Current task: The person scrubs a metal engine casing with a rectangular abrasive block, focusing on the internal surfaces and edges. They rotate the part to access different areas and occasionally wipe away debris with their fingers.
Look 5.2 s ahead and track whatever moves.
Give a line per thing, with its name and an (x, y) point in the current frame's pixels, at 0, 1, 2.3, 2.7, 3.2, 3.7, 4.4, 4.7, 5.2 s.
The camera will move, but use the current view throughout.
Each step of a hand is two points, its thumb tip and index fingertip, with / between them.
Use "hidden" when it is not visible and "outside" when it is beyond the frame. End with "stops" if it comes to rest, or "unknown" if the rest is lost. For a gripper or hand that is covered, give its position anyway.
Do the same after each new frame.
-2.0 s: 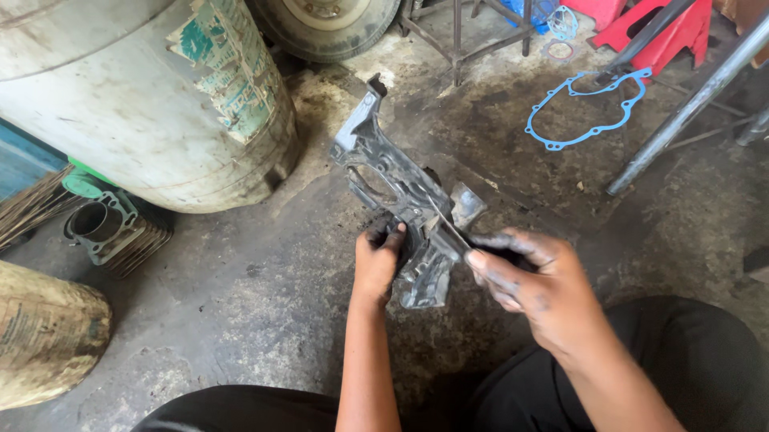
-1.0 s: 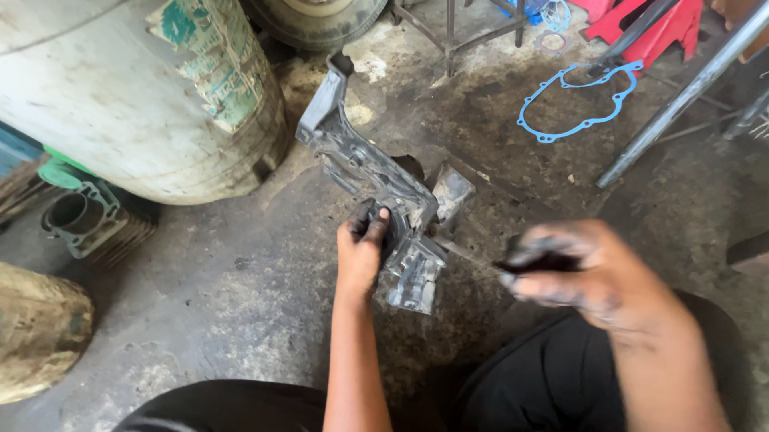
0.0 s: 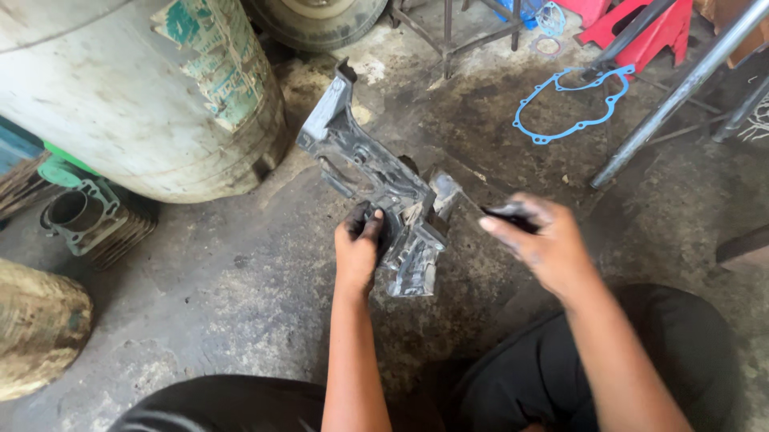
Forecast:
dark gray engine casing: (387, 187) (385, 188) (388, 203) (395, 201) (397, 200) (392, 194) (398, 198) (394, 193) (382, 197)
flat rectangular metal scraper: (490, 212) (475, 240) (510, 226) (453, 244) (449, 241) (434, 231) (445, 233) (440, 224) (451, 226)
left hand: (380, 213)/(383, 210) (376, 214)/(379, 221) (383, 230)/(391, 223) (388, 230)/(393, 223) (402, 235)/(408, 225) (396, 230)/(402, 219) (401, 229)/(409, 226) (400, 229)/(407, 226) (393, 225)/(389, 215)
right hand: (482, 237)/(496, 234) (480, 251)/(485, 236) (493, 235)/(505, 230) (465, 263)/(487, 231) (450, 261)/(485, 241) (431, 253)/(455, 244) (451, 257)/(476, 237) (441, 243)/(461, 234) (453, 246)/(476, 229)

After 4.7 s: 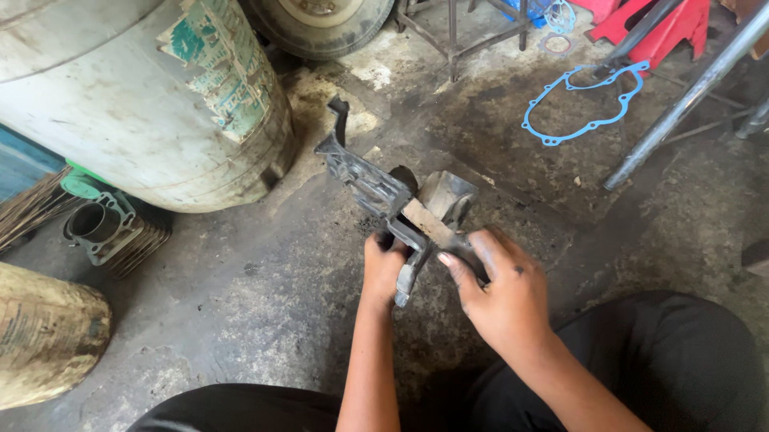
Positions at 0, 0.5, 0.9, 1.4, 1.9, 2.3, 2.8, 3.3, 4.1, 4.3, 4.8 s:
dark gray engine casing: (399, 202) (387, 206) (407, 208) (404, 202) (410, 209) (392, 210) (430, 222) (418, 219) (412, 214) (411, 213) (403, 205)
flat rectangular metal scraper: (442, 236) (453, 239) (460, 242) (475, 248) (456, 229) (467, 239) (472, 267) (475, 259) (484, 274) (472, 253) (490, 231)
left hand: (405, 238)/(413, 234) (399, 234)/(395, 223) (406, 239)/(411, 235) (401, 230)/(407, 235) (418, 235)/(419, 226) (408, 233)/(423, 245) (431, 251)/(434, 245) (414, 233)/(421, 231) (409, 231)/(415, 228) (410, 231)/(417, 226) (402, 238)/(405, 225)
right hand: (444, 256)/(464, 246) (456, 259)/(479, 240) (470, 265)/(494, 238) (482, 273)/(503, 242) (456, 252)/(474, 235) (474, 273)/(481, 240) (492, 286)/(495, 260) (482, 284)/(489, 271) (481, 286)/(487, 279) (490, 278)/(498, 264) (470, 243)/(475, 234)

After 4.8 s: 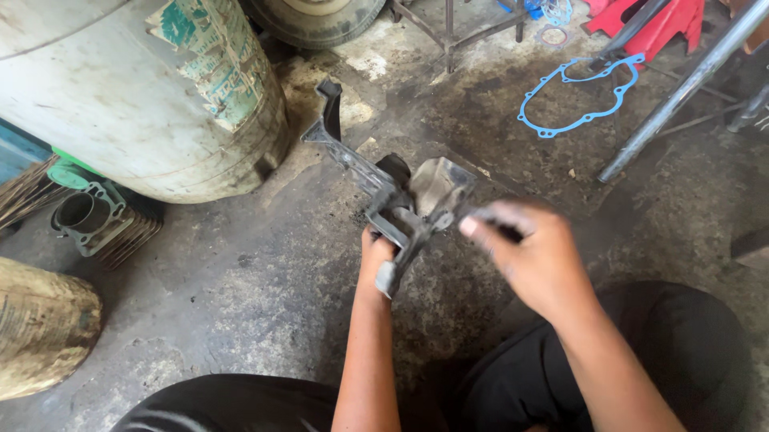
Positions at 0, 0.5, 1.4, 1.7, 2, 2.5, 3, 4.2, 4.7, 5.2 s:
dark gray engine casing: (399, 197) (400, 192) (403, 190) (359, 202) (350, 204) (356, 203) (378, 204) (375, 202) stops
flat rectangular metal scraper: (485, 221) (452, 223) (423, 221) (462, 198) (474, 233) (479, 234) (485, 252) (477, 226) (476, 256) (470, 267)
left hand: (398, 230)/(400, 217) (403, 228)/(410, 222) (408, 225)/(408, 212) (381, 231)/(406, 231) (367, 231)/(390, 229) (371, 220)/(387, 222) (376, 220)/(396, 219) (392, 224)/(405, 225) (386, 224)/(399, 221) (389, 222)/(399, 222)
right hand: (466, 232)/(470, 224) (464, 237)/(473, 226) (433, 248)/(439, 223) (465, 224)/(481, 195) (469, 236)/(469, 216) (473, 215)/(466, 210) (470, 213)/(467, 228) (450, 230)/(460, 235) (468, 218)/(452, 229) (456, 231)/(443, 247)

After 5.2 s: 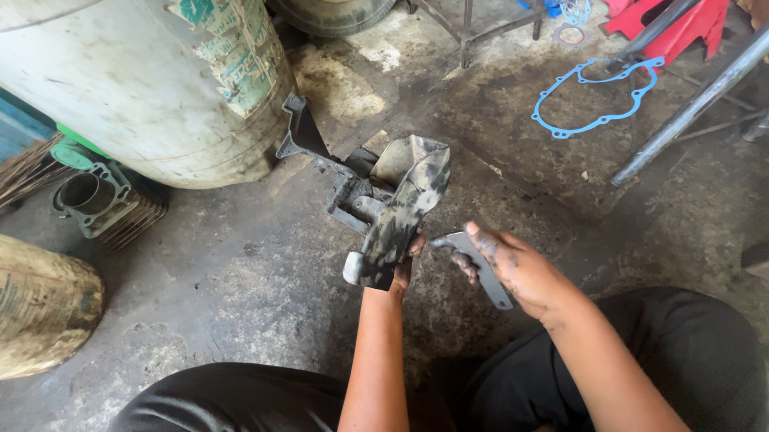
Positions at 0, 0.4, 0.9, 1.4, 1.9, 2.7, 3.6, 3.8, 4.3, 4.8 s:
dark gray engine casing: (382, 197) (380, 196) (385, 196) (383, 194) (384, 194) (382, 192) (377, 193) (378, 196) (379, 196) (407, 196)
flat rectangular metal scraper: (483, 269) (459, 248) (468, 251) (462, 253) (461, 243) (483, 261) (479, 236) (490, 252) (489, 211) (465, 231)
left hand: (400, 220)/(409, 220) (397, 218)/(411, 224) (400, 217)/(408, 217) (388, 213)/(403, 214) (382, 214)/(404, 214) (383, 219)/(406, 218) (396, 218)/(409, 223) (397, 219)/(408, 226) (392, 220)/(403, 220) (415, 224)/(423, 225)
right hand: (471, 232)/(455, 248) (458, 252)/(451, 242) (443, 254)/(455, 274) (440, 253)/(444, 269) (452, 238)/(448, 252) (477, 221)/(460, 239) (476, 218)/(471, 234) (483, 215)/(468, 227) (490, 210)/(493, 209) (435, 242)/(440, 238)

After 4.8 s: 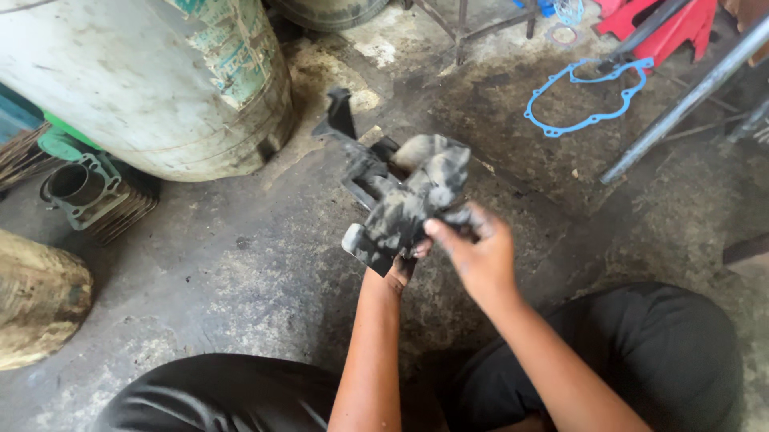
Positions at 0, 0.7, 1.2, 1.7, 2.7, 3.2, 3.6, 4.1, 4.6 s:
dark gray engine casing: (399, 190) (403, 190) (416, 183) (419, 197) (434, 195) (431, 191) (419, 186) stops
flat rectangular metal scraper: (457, 223) (433, 254) (431, 253) (450, 236) (511, 210) (455, 217) (510, 203) (444, 202) (447, 201)
left hand: (407, 217)/(416, 219) (431, 220)/(441, 224) (422, 215)/(431, 217) (424, 224)/(431, 214) (426, 224)/(433, 215) (424, 224)/(430, 217) (418, 215)/(422, 217) (424, 218)/(432, 214) (421, 214)/(428, 208)
right hand: (426, 234)/(431, 230) (422, 248)/(424, 242) (423, 268)/(425, 266) (439, 247)/(458, 211) (500, 207)/(514, 200) (461, 214)/(470, 204) (504, 227)/(497, 192) (461, 235)/(450, 203) (474, 243)/(451, 199)

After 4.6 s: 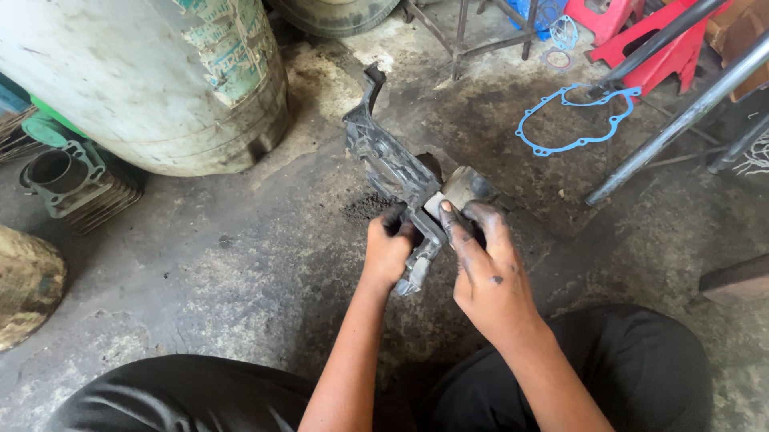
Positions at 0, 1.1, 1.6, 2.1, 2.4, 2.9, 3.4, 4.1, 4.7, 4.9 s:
dark gray engine casing: (416, 190) (404, 205) (409, 183) (394, 153) (396, 150) (381, 147) (363, 151) (364, 148) (354, 152) (380, 154)
flat rectangular metal scraper: (441, 211) (422, 259) (430, 260) (454, 221) (478, 209) (462, 216) (432, 251) (413, 243) (401, 247) (402, 252)
left hand: (413, 223)/(421, 217) (368, 218)/(362, 207) (370, 207)/(364, 196) (378, 211)/(374, 199) (383, 209)/(374, 198) (390, 212)/(376, 194) (379, 210)/(365, 190) (373, 205)/(361, 191) (360, 206)/(351, 199) (372, 207)/(367, 197)
right hand: (463, 256)/(445, 210) (418, 263)/(425, 241) (431, 279)/(419, 251) (452, 233)/(466, 223) (473, 222)/(487, 217) (457, 230)/(474, 226) (429, 261)/(448, 238) (422, 259)/(428, 248) (413, 267)/(419, 256) (413, 270)/(416, 259)

